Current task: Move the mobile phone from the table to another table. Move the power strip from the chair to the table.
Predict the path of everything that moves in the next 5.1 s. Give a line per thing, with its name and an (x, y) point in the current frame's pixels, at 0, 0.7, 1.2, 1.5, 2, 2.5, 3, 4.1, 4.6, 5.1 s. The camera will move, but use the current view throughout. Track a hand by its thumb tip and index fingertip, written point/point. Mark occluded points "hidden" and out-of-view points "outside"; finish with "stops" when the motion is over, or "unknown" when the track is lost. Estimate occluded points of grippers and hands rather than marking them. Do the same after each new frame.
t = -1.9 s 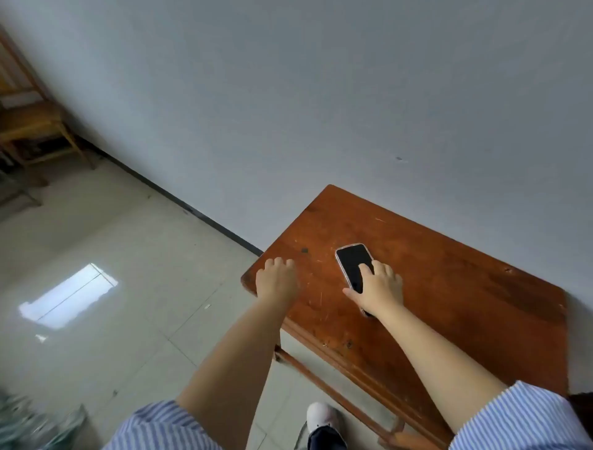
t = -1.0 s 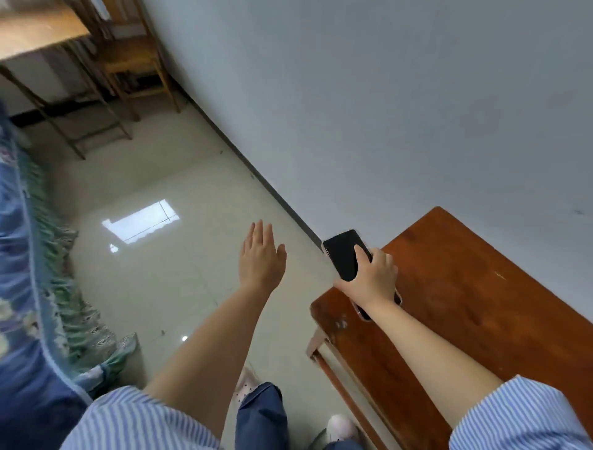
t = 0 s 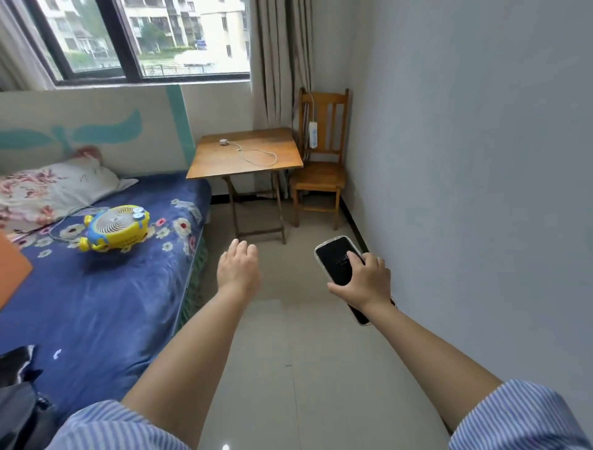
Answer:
black smartphone in a clear case: (351, 276) (283, 152) (260, 136) (239, 140) (221, 158) (217, 162) (211, 158) stops
left hand: (250, 263)/(249, 241) (225, 148)/(223, 142) (220, 137)/(218, 134) (205, 142)/(202, 142) (201, 163)/(196, 161) (204, 167)/(198, 165) (237, 117)/(237, 117) (308, 107)/(307, 107) (312, 108)/(311, 110) (310, 97)/(309, 102)
right hand: (330, 283)/(349, 253) (268, 151)/(280, 140) (250, 133)/(257, 125) (230, 138)/(235, 134) (212, 156)/(216, 153) (213, 158)/(215, 153) (252, 114)/(254, 114) (329, 98)/(330, 99) (326, 97)/(327, 94) (327, 101)/(326, 93)

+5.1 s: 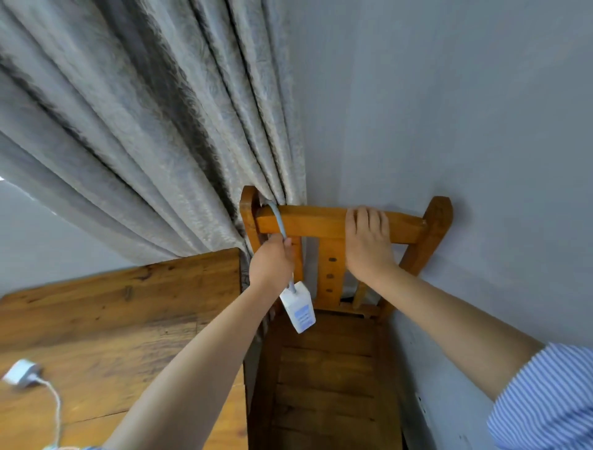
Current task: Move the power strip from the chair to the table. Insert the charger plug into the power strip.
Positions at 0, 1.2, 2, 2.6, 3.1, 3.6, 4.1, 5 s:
white power strip: (298, 307) outside outside (24, 407) (118, 352) (134, 351) (127, 350) (127, 350)
white charging cable: (57, 413) (57, 413) (57, 413) (57, 413) (57, 413) (57, 413) (57, 413) outside
left hand: (286, 235)/(284, 247) outside outside (64, 392)/(98, 364) (152, 344)/(171, 329) (151, 357)/(151, 324) (40, 424)/(47, 401) outside
right hand: (359, 242)/(351, 201) (101, 425)/(136, 423) outside (133, 390)/(144, 389) (198, 350)/(204, 346) (212, 348)/(213, 336) (122, 383)/(120, 371) (64, 403)/(62, 392)

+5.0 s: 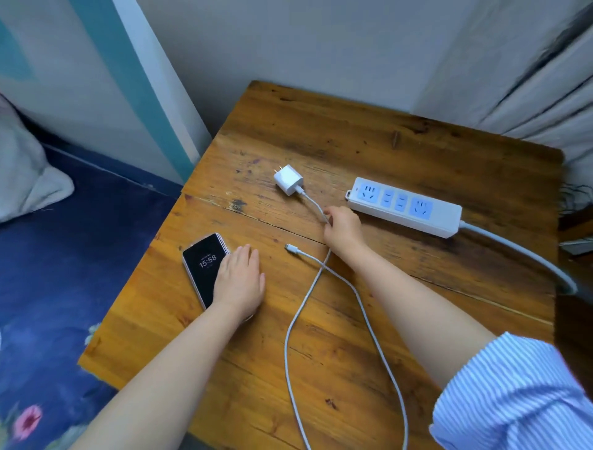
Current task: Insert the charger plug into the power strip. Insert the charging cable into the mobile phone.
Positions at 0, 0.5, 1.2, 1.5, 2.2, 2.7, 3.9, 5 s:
black smartphone in a clear case: (212, 274) (212, 274) (212, 274) (212, 274) (212, 274) (212, 274) (212, 274) (215, 286)
white charger plug: (288, 179) (382, 270) (399, 280) (428, 226) (407, 197) hidden (405, 195) (405, 195)
white charging cable: (322, 278) (398, 366) (407, 381) (426, 357) (421, 320) (410, 309) (406, 309) (373, 345)
left hand: (264, 267)/(253, 241) (340, 316)/(336, 286) (352, 339)/(337, 293) (351, 270)/(330, 242) (343, 253)/(317, 228) (343, 253)/(316, 229) (341, 253)/(319, 230) (213, 310)/(256, 279)
right hand: (331, 224)/(323, 212) (439, 338)/(428, 321) (390, 289)/(404, 265) (421, 240)/(432, 216) (406, 200)/(418, 191) (396, 200)/(402, 189) (417, 299)/(423, 276) (307, 319)/(304, 313)

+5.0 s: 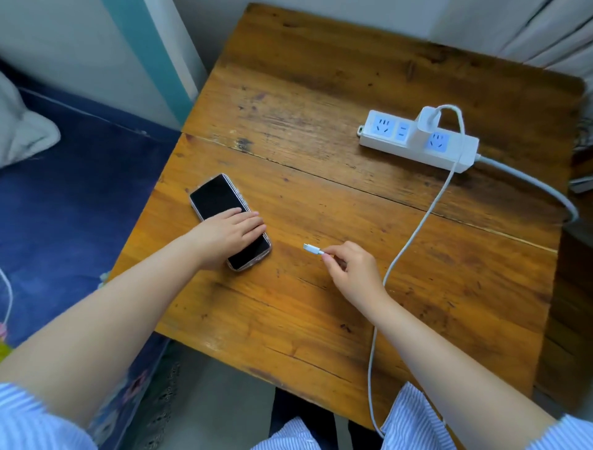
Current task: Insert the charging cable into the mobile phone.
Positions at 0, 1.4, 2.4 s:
black smartphone in a clear case: (230, 222) (254, 229) (238, 189)
white charging cable: (389, 271) (372, 251) (378, 228)
left hand: (227, 249)/(269, 218) (249, 272)/(268, 218) (257, 218)/(276, 166)
right hand: (323, 252)/(319, 247) (308, 242)/(310, 249) (341, 234)/(335, 224)

